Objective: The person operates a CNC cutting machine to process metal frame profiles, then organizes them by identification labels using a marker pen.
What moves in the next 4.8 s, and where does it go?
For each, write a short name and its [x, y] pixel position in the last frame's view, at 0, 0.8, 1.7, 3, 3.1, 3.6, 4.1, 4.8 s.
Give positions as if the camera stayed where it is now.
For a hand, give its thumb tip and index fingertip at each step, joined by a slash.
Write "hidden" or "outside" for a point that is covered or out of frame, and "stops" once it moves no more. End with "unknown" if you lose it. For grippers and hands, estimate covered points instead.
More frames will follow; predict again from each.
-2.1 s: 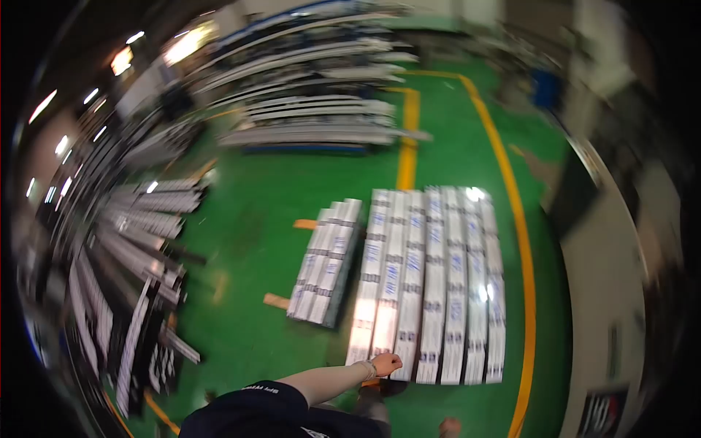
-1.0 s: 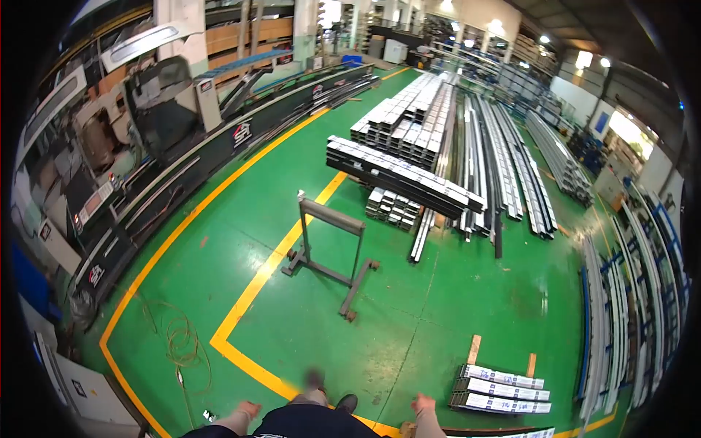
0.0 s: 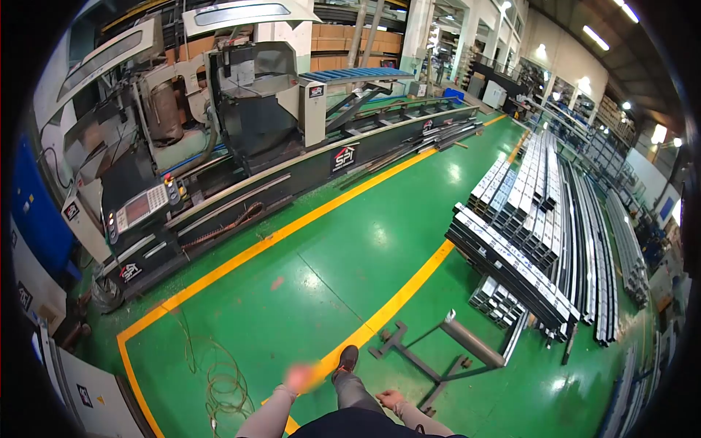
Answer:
long metal profile with white printed film: hidden hidden [534, 147] [534, 147] [534, 147] [536, 150] [507, 134] [490, 126]
left hand: [309, 365]/[307, 368] [327, 252]/[323, 256] [404, 167]/[399, 170] [464, 145]/[459, 148] [465, 146]/[460, 149] [480, 148]/[476, 153] [481, 133]/[481, 137] [452, 114]/[454, 118]
right hand: [375, 395]/[380, 397] [403, 238]/[408, 245] [462, 173]/[462, 178] [549, 192]/[547, 200] [549, 192]/[547, 199] [530, 171]/[528, 173] [483, 135]/[479, 137] [475, 124]/[472, 129]

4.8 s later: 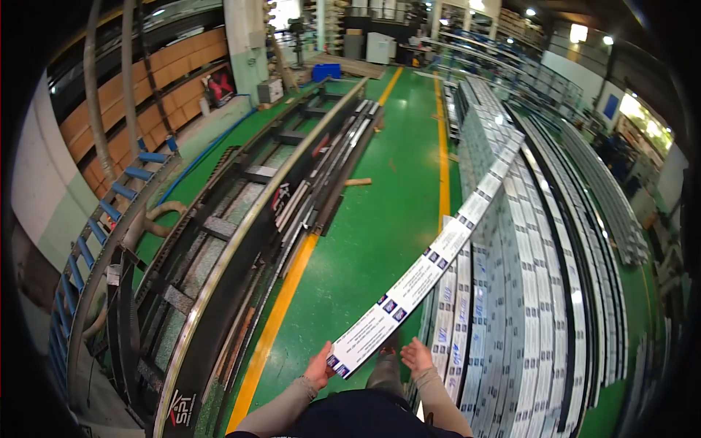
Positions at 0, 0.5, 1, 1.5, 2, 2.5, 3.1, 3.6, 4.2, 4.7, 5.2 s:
long metal profile with white printed film: [451, 243] [448, 209] [455, 192] [398, 241] [242, 371] hidden hidden hidden hidden hidden hidden
left hand: [327, 344]/[338, 350] [285, 305]/[299, 312] [282, 317]/[275, 328] [223, 428]/[234, 435] unknown
right hand: [416, 337]/[410, 342] [462, 223]/[449, 226] [454, 202]/[440, 198] [408, 187]/[395, 187] [193, 324]/[180, 327] unknown

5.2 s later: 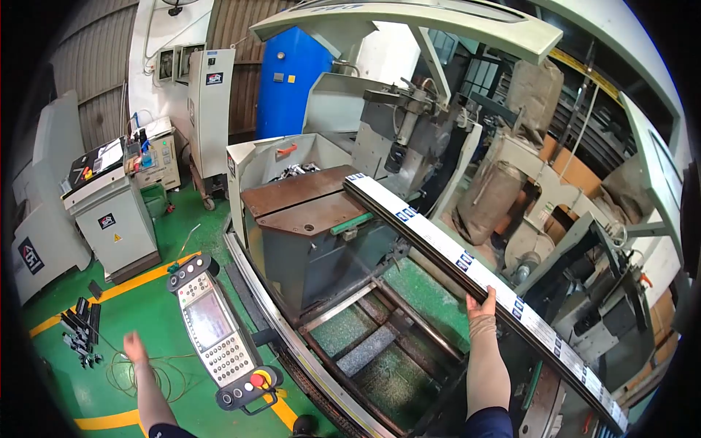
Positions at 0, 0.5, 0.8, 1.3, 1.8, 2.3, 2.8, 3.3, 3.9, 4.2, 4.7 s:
long metal profile with white printed film: [493, 287] [490, 269] [552, 329] [552, 329] [552, 329] [552, 329] [504, 290] [506, 291] [510, 299] stops
blue and white marker pen: hidden hidden hidden hidden hidden hidden [431, 432] [441, 406] [456, 362] [516, 303] [482, 244]
blue marker cap: hidden hidden hidden hidden hidden hidden hidden hidden [430, 364] [393, 336] hidden
left hand: [133, 331]/[134, 334] [202, 425]/[205, 432] [238, 414]/[238, 415] [318, 414]/[312, 415] [342, 430]/[335, 430] [363, 407]/[358, 410] [433, 232]/[429, 241] [443, 231]/[436, 242] [436, 356]/[427, 370] [396, 341]/[389, 341] [285, 385]/[279, 386]
right hand: [491, 284]/[485, 285] [489, 270]/[484, 284] [453, 302]/[450, 309] outside outside outside outside [425, 420]/[429, 421] [443, 357]/[442, 361] [510, 294]/[505, 299] [468, 240]/[471, 241]

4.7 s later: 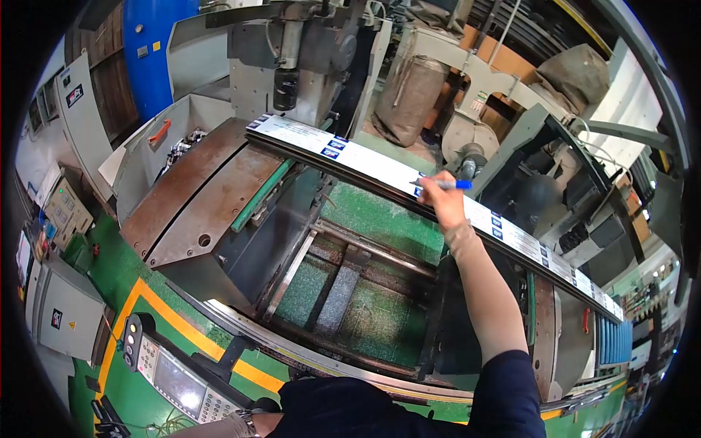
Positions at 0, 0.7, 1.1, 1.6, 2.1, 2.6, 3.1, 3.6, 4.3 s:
blue and white marker pen: [445, 184] [389, 143] [400, 146] [412, 154] [481, 183] [472, 183] [479, 193] [490, 197] [530, 232]
left hand: [284, 421]/[280, 422] [282, 417]/[280, 418] [283, 414]/[282, 414] [284, 413]/[282, 412] [281, 390]/[279, 387] [266, 362]/[264, 358] [254, 354]/[252, 349] [230, 346]/[227, 340] [234, 339]/[233, 330]
right hand: [424, 182]/[428, 181] [373, 149]/[386, 150] [384, 152]/[398, 153] [396, 158]/[408, 157] [460, 181]/[461, 182] [456, 190]/[464, 193] [468, 193]/[476, 199] [477, 197]/[486, 202] [507, 228]/[510, 235]

